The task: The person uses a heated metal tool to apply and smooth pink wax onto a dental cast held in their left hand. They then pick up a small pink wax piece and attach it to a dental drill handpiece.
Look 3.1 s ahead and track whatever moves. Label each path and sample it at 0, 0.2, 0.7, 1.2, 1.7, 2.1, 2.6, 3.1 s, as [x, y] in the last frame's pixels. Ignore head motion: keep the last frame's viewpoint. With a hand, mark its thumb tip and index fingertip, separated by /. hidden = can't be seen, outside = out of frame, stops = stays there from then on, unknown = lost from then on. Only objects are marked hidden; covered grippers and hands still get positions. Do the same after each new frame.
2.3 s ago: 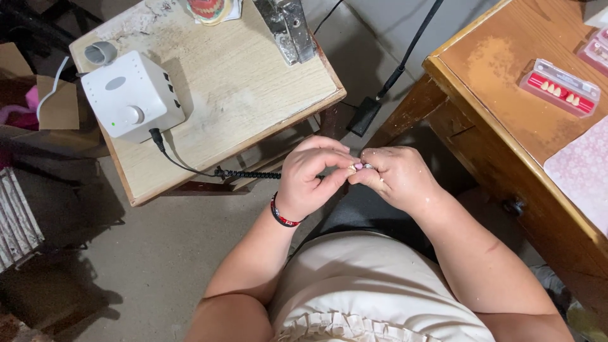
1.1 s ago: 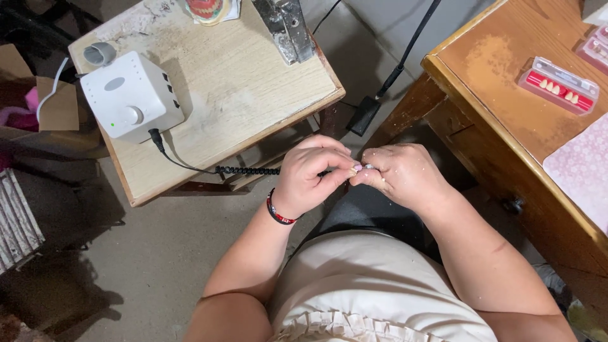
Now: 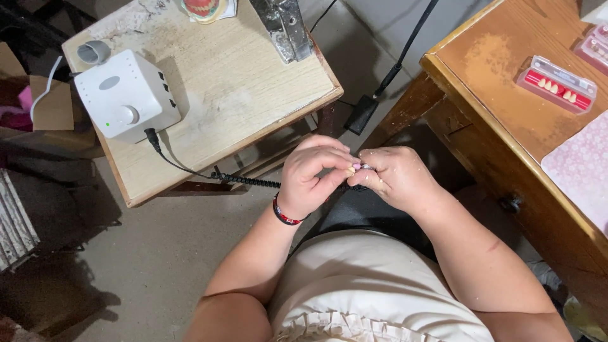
dental drill handpiece with pink bur: [367, 166] [365, 166] [366, 165] [382, 161] [398, 162] [398, 162] [380, 159] [373, 141]
small ivory denture tooth: [351, 169] [350, 168] [349, 164] [352, 163] [361, 170] [365, 171] [347, 166] hidden
left hand: [353, 169]/[351, 167] [353, 167]/[350, 165] [351, 165]/[349, 163] [353, 163]/[349, 162] [363, 171]/[363, 168] [368, 179]/[366, 170] [346, 164]/[346, 161] [169, 130]/[179, 113]
right hand: [345, 177]/[368, 177] [345, 173]/[366, 176] [348, 171]/[365, 169] [353, 170]/[362, 159] [360, 170]/[358, 163] [365, 173]/[362, 165] [356, 158]/[353, 157] [348, 165]/[374, 136]

